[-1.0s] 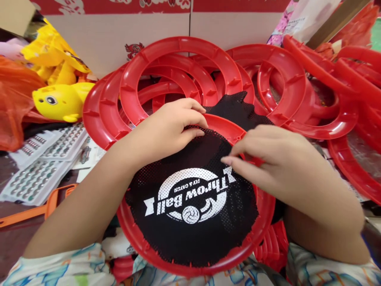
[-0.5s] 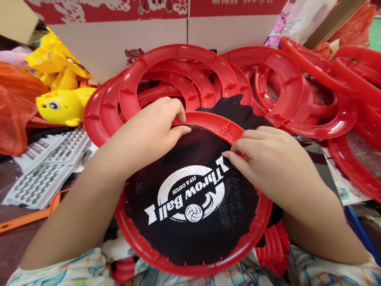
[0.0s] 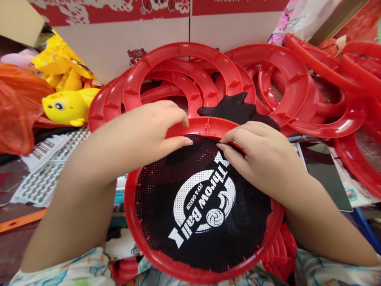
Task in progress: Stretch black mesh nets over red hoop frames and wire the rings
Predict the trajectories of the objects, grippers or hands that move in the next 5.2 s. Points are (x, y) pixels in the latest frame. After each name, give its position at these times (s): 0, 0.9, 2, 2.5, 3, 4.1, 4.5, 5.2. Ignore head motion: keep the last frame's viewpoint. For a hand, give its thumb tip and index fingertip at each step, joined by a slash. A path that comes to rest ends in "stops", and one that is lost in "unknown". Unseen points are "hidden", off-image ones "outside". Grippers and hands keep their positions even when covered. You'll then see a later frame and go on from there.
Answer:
red plastic hoop frame with pegs: (204, 199) (206, 194) (202, 196) (202, 196) (202, 195) (210, 194) (212, 191) (209, 191)
black Throw Ball mesh net: (204, 202) (206, 194) (203, 196) (202, 195) (202, 194) (211, 195) (211, 192) (209, 190)
right hand: (222, 141)/(225, 145) (232, 128)/(231, 135) (227, 132)/(227, 138) (228, 128)/(229, 137) (224, 126)/(227, 134) (234, 141)/(239, 145) (228, 133)/(233, 139) (230, 121)/(233, 132)

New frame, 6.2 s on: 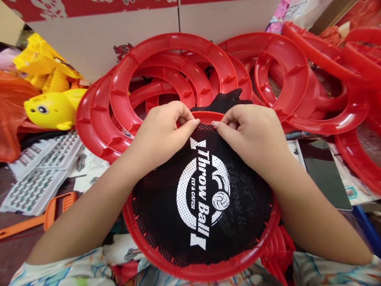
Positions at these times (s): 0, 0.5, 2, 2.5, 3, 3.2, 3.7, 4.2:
left hand: (196, 120)/(191, 125) (196, 119)/(191, 125) (191, 130)/(193, 132) (201, 141)/(206, 129) (204, 129)/(202, 133) (202, 126)/(199, 131) (202, 125)/(197, 126) (204, 126)/(201, 134)
right hand: (220, 119)/(224, 130) (222, 123)/(227, 134) (250, 113)/(248, 124) (223, 136)/(220, 143) (221, 126)/(222, 133) (222, 124)/(222, 133) (225, 126)/(223, 129) (227, 135)/(218, 142)

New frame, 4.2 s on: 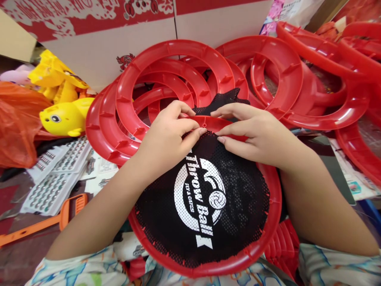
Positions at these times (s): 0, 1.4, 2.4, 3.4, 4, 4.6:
red plastic hoop frame with pegs: (205, 196) (202, 189) (152, 87) (15, 37) outside (143, 114)
black Throw Ball mesh net: (201, 197) (200, 188) (149, 88) outside outside (142, 104)
red plastic cover ring: (175, 94) (175, 94) hidden hidden outside (211, 60)
left hand: (202, 127)/(200, 135) (184, 125)/(181, 104) (34, 126)/(77, 96) outside outside (45, 133)/(75, 108)
right hand: (224, 135)/(216, 142) (220, 125)/(219, 109) (292, 59)/(251, 79) (203, 164)/(201, 155) unknown

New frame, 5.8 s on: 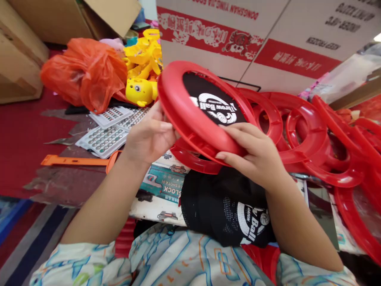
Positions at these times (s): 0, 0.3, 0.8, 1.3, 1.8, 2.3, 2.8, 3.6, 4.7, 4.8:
red plastic hoop frame with pegs: (204, 123) (207, 119) (204, 118) (197, 115) (195, 109) (195, 110) (193, 110) (202, 112) (253, 52) (243, 34)
black Throw Ball mesh net: (213, 106) (210, 110) (201, 111) (198, 107) (196, 106) (195, 104) (193, 105) (210, 107) (251, 62) (239, 49)
red plastic cover ring: (208, 110) (228, 82) (221, 108) (215, 94) (202, 102) (204, 103) (201, 103) (205, 109) (253, 52) (243, 34)
left hand: (174, 121)/(175, 98) (213, 138)/(206, 115) (213, 140)/(195, 114) (212, 145)/(200, 111) (212, 149)/(201, 102) (211, 146)/(199, 105) (213, 147)/(199, 109) (217, 156)/(204, 120) (190, 128)/(185, 123) (161, 111)/(180, 114)
right hand: (215, 156)/(212, 130) (248, 140)/(261, 102) (251, 159)/(253, 131) (243, 163)/(246, 142) (241, 162)/(241, 140) (243, 163)/(244, 141) (240, 163)/(240, 142) (241, 167)/(236, 147) (265, 156)/(263, 148) (250, 167)/(254, 154)

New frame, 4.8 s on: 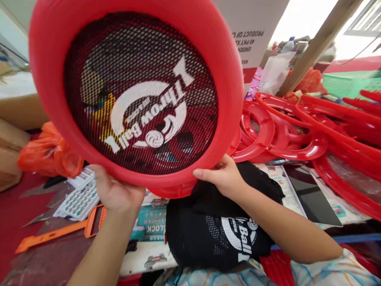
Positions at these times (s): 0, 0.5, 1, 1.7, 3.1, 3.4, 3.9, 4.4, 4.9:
red plastic hoop frame with pegs: (138, 89) (151, 133) (126, 181) (105, 234) (91, 231) (96, 229) (112, 220) (130, 207) (118, 216)
black Throw Ball mesh net: (142, 97) (162, 155) (147, 167) (106, 200) (77, 201) (66, 204) (93, 194) (114, 185) (112, 192)
red plastic cover ring: (138, 89) (151, 143) (117, 168) (103, 220) (86, 213) (89, 210) (107, 203) (125, 193) (116, 201)
left hand: (105, 157)/(124, 153) (80, 170)/(104, 143) (62, 223)/(7, 181) (119, 267)/(90, 199) unknown
right hand: (194, 175)/(199, 161) (245, 145)/(233, 99) unknown

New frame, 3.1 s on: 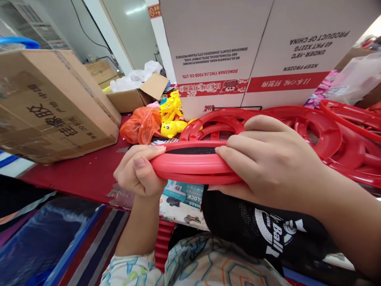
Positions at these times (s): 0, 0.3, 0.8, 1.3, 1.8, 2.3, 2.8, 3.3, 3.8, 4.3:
red plastic hoop frame with pegs: (195, 167) (198, 167) (204, 166) (208, 165) (202, 168) (195, 160) (199, 153) (202, 152) (199, 148) (205, 142)
black Throw Ball mesh net: (192, 150) (188, 150) (198, 149) (202, 150) (201, 153) (189, 143) (195, 139) (202, 141) (201, 138) (212, 132)
red plastic cover ring: (194, 157) (196, 156) (203, 156) (207, 156) (202, 159) (194, 151) (198, 146) (202, 146) (199, 143) (206, 137)
left hand: (141, 154)/(165, 145) (144, 151)/(167, 142) (155, 149)/(175, 140) (169, 153)/(183, 147) (167, 159)/(179, 153) (145, 137)/(168, 134) (154, 130)/(175, 127) (154, 135)/(175, 132) unknown
right hand: (209, 182)/(223, 156) (209, 179)/(212, 152) (218, 180)/(230, 159) (220, 193)/(229, 158) (220, 182)/(234, 172) (213, 170)/(216, 153) (223, 159)/(223, 148) (219, 165)/(225, 157) (207, 157)/(215, 150) (227, 149)/(231, 139)

